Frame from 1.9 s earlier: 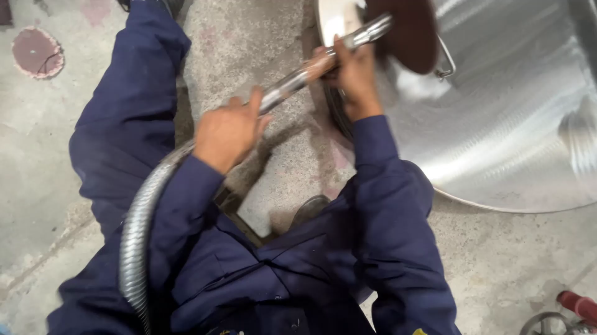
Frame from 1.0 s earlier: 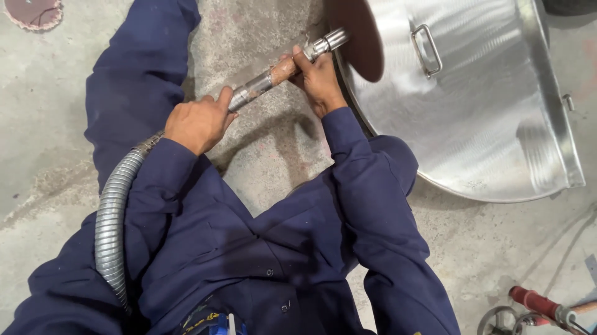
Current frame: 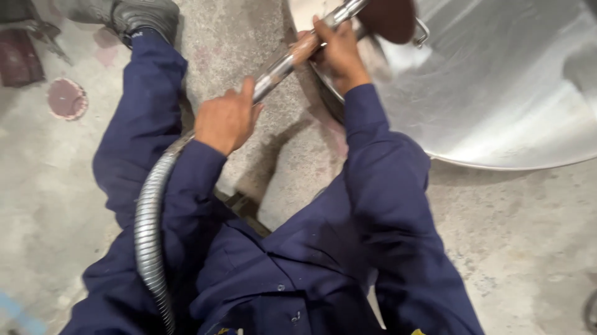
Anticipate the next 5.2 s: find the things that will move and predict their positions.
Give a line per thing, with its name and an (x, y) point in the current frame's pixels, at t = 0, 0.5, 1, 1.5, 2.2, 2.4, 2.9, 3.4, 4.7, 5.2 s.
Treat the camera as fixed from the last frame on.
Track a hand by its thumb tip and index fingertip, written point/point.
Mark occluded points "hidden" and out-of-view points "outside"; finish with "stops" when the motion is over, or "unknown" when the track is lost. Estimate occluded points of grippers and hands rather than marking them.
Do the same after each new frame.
flexible-shaft grinder with brown sanding disc: (303, 48) (291, 60) (244, 97) (247, 93) (271, 74) (303, 57) (291, 68) (253, 98) (235, 100) (270, 67)
left hand: (263, 106)/(248, 86) (253, 120)/(238, 103) (216, 151)/(198, 133) (216, 147)/(199, 126) (237, 127)/(220, 109) (265, 114)/(251, 91) (255, 128)/(244, 107) (223, 155)/(208, 138) (190, 154)/(184, 129) (223, 122)/(215, 97)
right hand: (316, 20)/(321, 19) (304, 27)/(311, 28) (249, 73)/(279, 61) (250, 72)/(281, 65) (280, 48)/(298, 47) (312, 28)/(331, 28) (299, 33)/(320, 37) (257, 70)/(281, 70) (240, 73)/(281, 63) (280, 41)/(302, 28)

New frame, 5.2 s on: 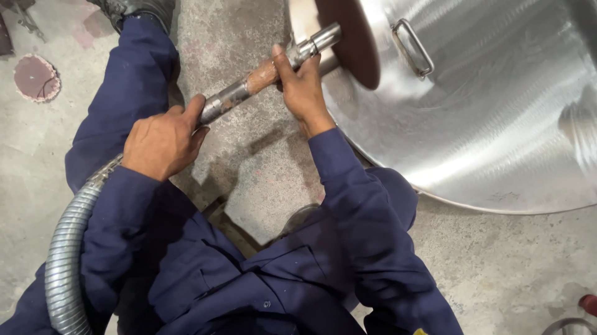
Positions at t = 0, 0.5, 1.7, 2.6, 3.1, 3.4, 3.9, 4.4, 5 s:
flexible-shaft grinder with brown sanding disc: (262, 76) (270, 67) (261, 74) (258, 90) (263, 83) (308, 64) (248, 103) (230, 129) (310, 83)
left hand: (206, 130)/(199, 103) (213, 125)/(206, 92) (209, 127)/(204, 91) (204, 141)/(199, 110) (211, 135)/(203, 107) (250, 122)/(245, 86) (202, 162)/(194, 130) (183, 188)/(177, 159) (241, 138)/(243, 109)
right hand: (275, 50)/(299, 38) (282, 40)/(304, 36) (272, 47)/(298, 40) (270, 64)/(282, 56) (275, 54)/(292, 52) (330, 29)/(339, 30) (256, 74)/(284, 65) (238, 105)/(277, 92) (329, 55)/(341, 47)

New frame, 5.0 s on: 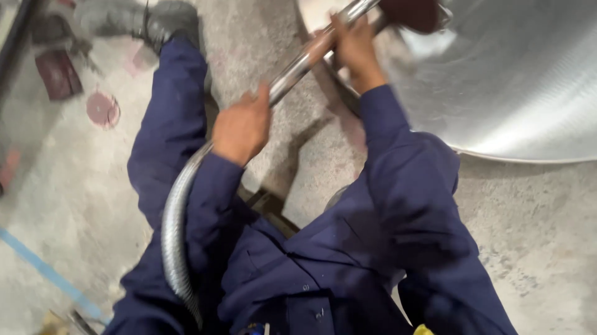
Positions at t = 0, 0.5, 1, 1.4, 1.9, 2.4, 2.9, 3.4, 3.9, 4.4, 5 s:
flexible-shaft grinder with brown sanding disc: (319, 47) (262, 94) (260, 110) (268, 99) (335, 38) (258, 96) (260, 115) (298, 82) (309, 71) (258, 115) (263, 114)
left hand: (264, 110)/(262, 83) (219, 149)/(217, 129) (229, 166)/(219, 146) (235, 154)/(225, 137) (292, 110)/(282, 77) (229, 157)/(218, 129) (230, 173)/(219, 146) (270, 149)/(251, 116) (264, 136)/(258, 104) (228, 174)/(217, 151) (233, 173)/(222, 151)
right hand: (332, 16)/(344, 8) (267, 68)/(272, 61) (263, 91)/(274, 83) (273, 76)/(285, 71) (347, 4)/(350, 5) (260, 67)/(287, 63) (264, 91)/(295, 79) (307, 48)/(315, 46) (319, 32)/(327, 33) (258, 93)/(265, 97) (265, 91)/(278, 89)

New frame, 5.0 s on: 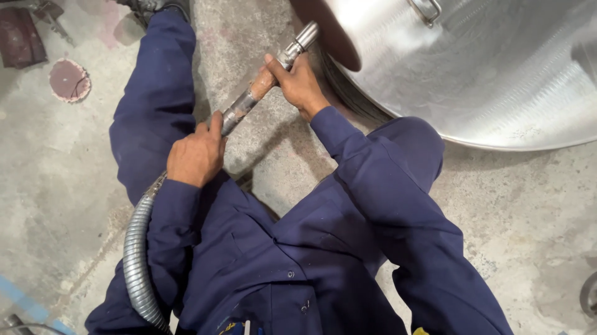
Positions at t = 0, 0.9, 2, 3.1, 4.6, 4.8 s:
flexible-shaft grinder with brown sanding disc: (263, 82) (335, 18) (266, 82) (327, 25) (261, 70) (260, 71)
left hand: (225, 142)/(216, 117) (266, 82)/(284, 42) (227, 140)/(222, 108) (269, 94)/(273, 57) (212, 117)/(211, 111) (211, 118)/(209, 110)
right hand: (268, 57)/(280, 58) outside (271, 56)/(286, 59) outside (267, 46)/(280, 49) (265, 47)/(277, 47)

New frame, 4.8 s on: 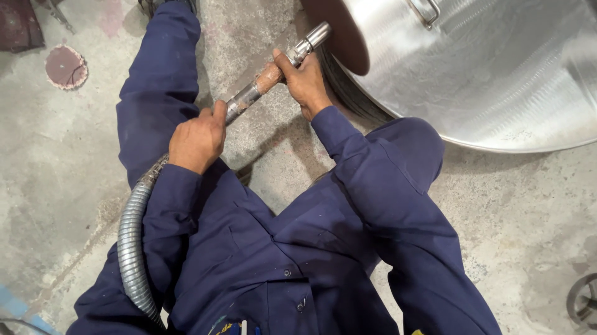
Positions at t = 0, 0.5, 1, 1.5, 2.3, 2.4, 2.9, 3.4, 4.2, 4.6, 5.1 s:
flexible-shaft grinder with brown sanding disc: (269, 77) (285, 66) (355, 44) (277, 83) (271, 90) (270, 90) (270, 93) (279, 87) (342, 56) (285, 86) (267, 93)
left hand: (218, 122)/(217, 114) (235, 115)/(229, 104) (299, 98)/(295, 67) (223, 133)/(224, 111) (218, 137)/(218, 118) (218, 138)/(218, 118) (217, 138)/(217, 121) (226, 134)/(227, 114) (285, 105)/(285, 87) (238, 137)/(235, 109) (227, 145)/(216, 123)
right hand: (276, 54)/(286, 54) (294, 36)/(300, 42) (371, 2)/(364, 2) (282, 53)/(279, 58) (276, 61)/(271, 64) (275, 63)/(271, 67) (276, 65)/(269, 66) (287, 55)/(281, 60) (350, 17)/(344, 21) (289, 53)/(291, 62) (273, 61)/(273, 69)

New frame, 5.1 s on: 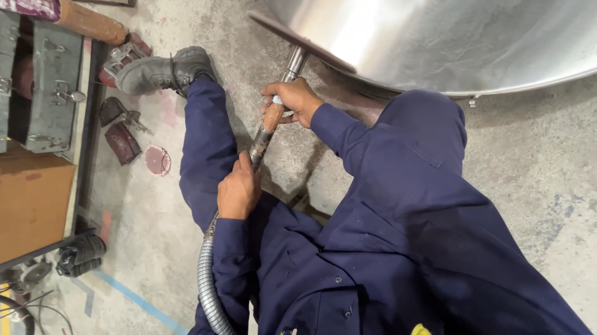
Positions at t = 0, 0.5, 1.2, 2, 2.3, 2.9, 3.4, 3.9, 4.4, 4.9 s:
flexible-shaft grinder with brown sanding disc: (272, 116) (277, 113) (271, 111) (269, 106) (276, 88) (293, 76) (277, 119) (284, 110) (313, 57) (291, 108)
left hand: (259, 170)/(245, 156) (255, 163)/(250, 153) (250, 165)/(245, 156) (247, 162)/(241, 148) (250, 142)/(245, 131) (267, 134)/(260, 125) (256, 172)/(248, 157) (260, 165)/(252, 150) (290, 122)/(280, 103) (267, 161)/(263, 151)
right hand: (264, 90)/(267, 96) (267, 87)/(269, 92) (262, 86)/(265, 92) (261, 81)/(261, 86) (268, 61)/(267, 65) (283, 45)/(288, 54) (270, 95)/(275, 102) (277, 84)/(280, 90) (302, 23)/(302, 28) (283, 83)/(288, 89)

